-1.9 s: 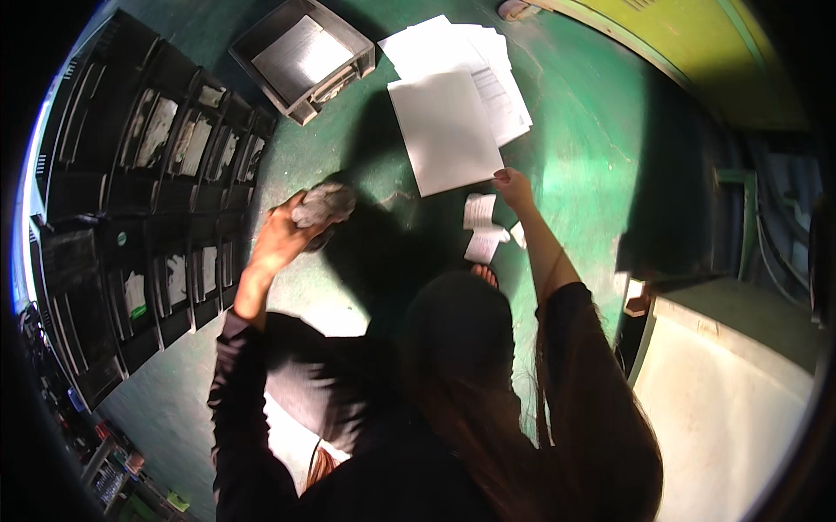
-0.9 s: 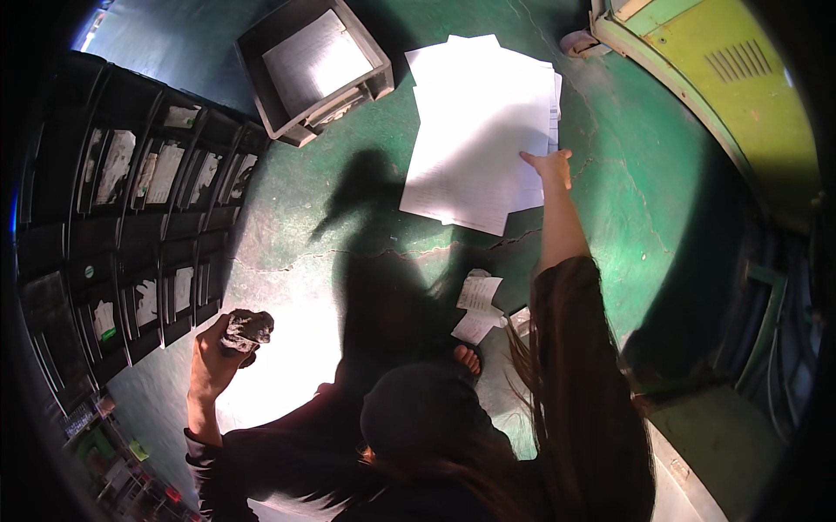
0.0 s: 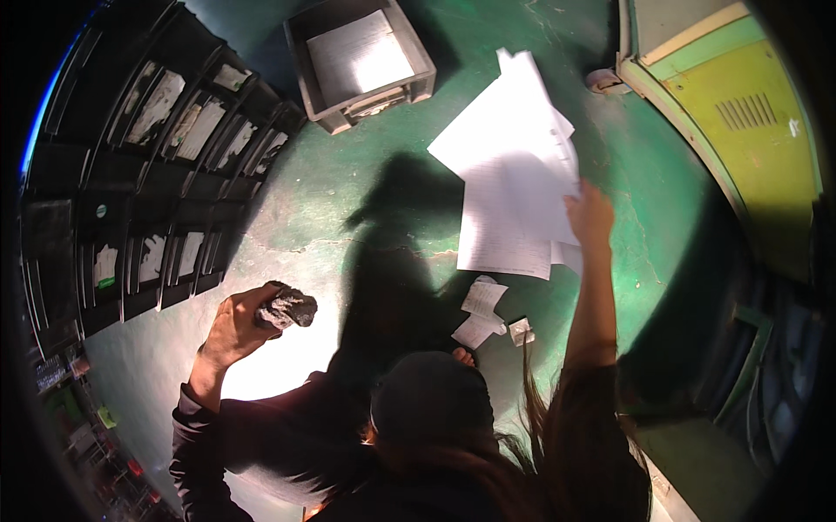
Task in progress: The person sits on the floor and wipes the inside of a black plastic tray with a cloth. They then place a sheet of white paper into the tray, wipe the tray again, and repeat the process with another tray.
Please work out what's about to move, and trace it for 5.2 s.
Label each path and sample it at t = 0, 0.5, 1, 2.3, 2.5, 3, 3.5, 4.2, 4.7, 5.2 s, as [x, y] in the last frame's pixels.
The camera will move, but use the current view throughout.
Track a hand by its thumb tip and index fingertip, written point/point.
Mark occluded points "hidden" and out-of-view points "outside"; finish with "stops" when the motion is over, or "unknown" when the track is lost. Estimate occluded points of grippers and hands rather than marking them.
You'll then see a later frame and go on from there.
crumpled gray cloth: [286, 308] [333, 276] stops
stack of white paper sheets: [516, 176] [532, 169] [484, 233] [464, 212] [458, 224] [429, 176] [356, 68] [361, 75] stops
white sheet with printed table: hidden hidden [373, 156] [373, 156] [373, 156] [373, 156] [373, 156] [373, 156] [397, 154] [377, 172]
plain white sheet: hidden hidden hidden hidden hidden hidden [432, 205] [474, 188] [494, 211] [483, 219]
left hand: [283, 327]/[285, 290] [439, 230]/[411, 171] [442, 207]/[381, 125] [407, 206]/[404, 179] [412, 218]/[405, 189] [348, 174]/[343, 156] [260, 180]/[248, 162] [368, 197]/[358, 182] [362, 137]/[345, 136] [417, 206]/[416, 195]
right hand: [568, 196]/[580, 176] [581, 235]/[584, 222] [618, 251]/[616, 235] [533, 210]/[539, 183] [516, 213]/[527, 177] [504, 232]/[506, 214] [415, 75]/[418, 75] [515, 175]/[524, 166] [531, 211]/[541, 198] [477, 191]/[468, 176]

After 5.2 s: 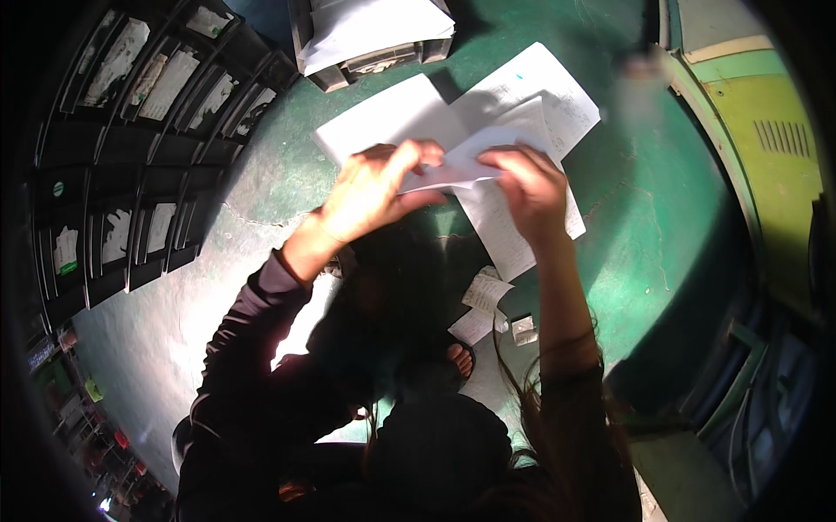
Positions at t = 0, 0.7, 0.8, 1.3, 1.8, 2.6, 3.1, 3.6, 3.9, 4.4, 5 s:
white sheet with printed table: [389, 128] [558, 198] [570, 205] [559, 216] [558, 215] [585, 207] [461, 242] [482, 211] [471, 262] [533, 311] [447, 231]
white sheet with blue mark: [536, 94] [536, 94] [536, 94] [536, 94] [521, 107] [519, 181] [466, 244] [446, 253] [464, 261] hidden hidden
left hand: [428, 183]/[428, 169] [537, 242]/[559, 220] [540, 248]/[559, 229] [498, 152]/[490, 124] [452, 106]/[435, 92] [464, 216]/[459, 206] [415, 193]/[411, 187] [413, 199]/[419, 177] [412, 219]/[414, 188] [406, 198]/[413, 144] [430, 200]/[436, 172]
right hand: [504, 173]/[496, 153] [584, 239]/[586, 235] [586, 252]/[589, 252] [566, 253]/[598, 248] [563, 254]/[597, 255] [571, 212]/[562, 212] [502, 267]/[499, 250] [516, 222]/[529, 190] [547, 219]/[545, 206] [543, 201]/[535, 179] [513, 215]/[550, 179]

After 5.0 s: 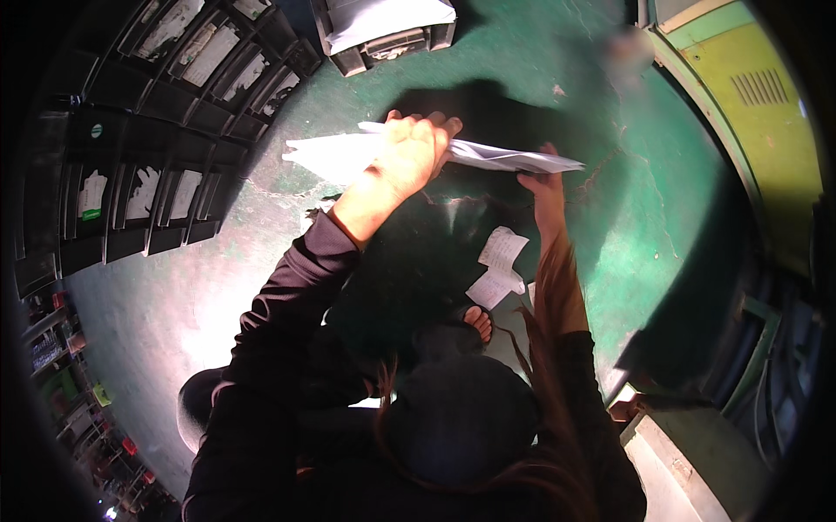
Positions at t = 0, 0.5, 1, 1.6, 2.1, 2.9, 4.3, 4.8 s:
crumpled gray cloth: [327, 206] [327, 206] [327, 206] [327, 206] [327, 206] [353, 224] [304, 237] hidden
white sheet with printed table: [464, 153] [408, 145] [439, 103] [379, 8] hidden hidden [366, 14] [366, 14]
torn printed paper scrap: [503, 248] [503, 248] [503, 248] [503, 248] [503, 248] [503, 248] [541, 280] [109, 240]
left hand: [446, 152]/[450, 127] [457, 160]/[457, 142] [278, 107]/[275, 97] [222, 245]/[222, 226] [314, 248]/[330, 210] [331, 246]/[359, 216] [303, 244]/[332, 218] unknown
right hand: [521, 178]/[552, 146] [478, 173]/[507, 124] [548, 98]/[542, 94] [414, 10]/[413, 8] [535, 209]/[541, 194] [491, 282]/[505, 276] [550, 269]/[561, 266] [284, 137]/[363, 80]

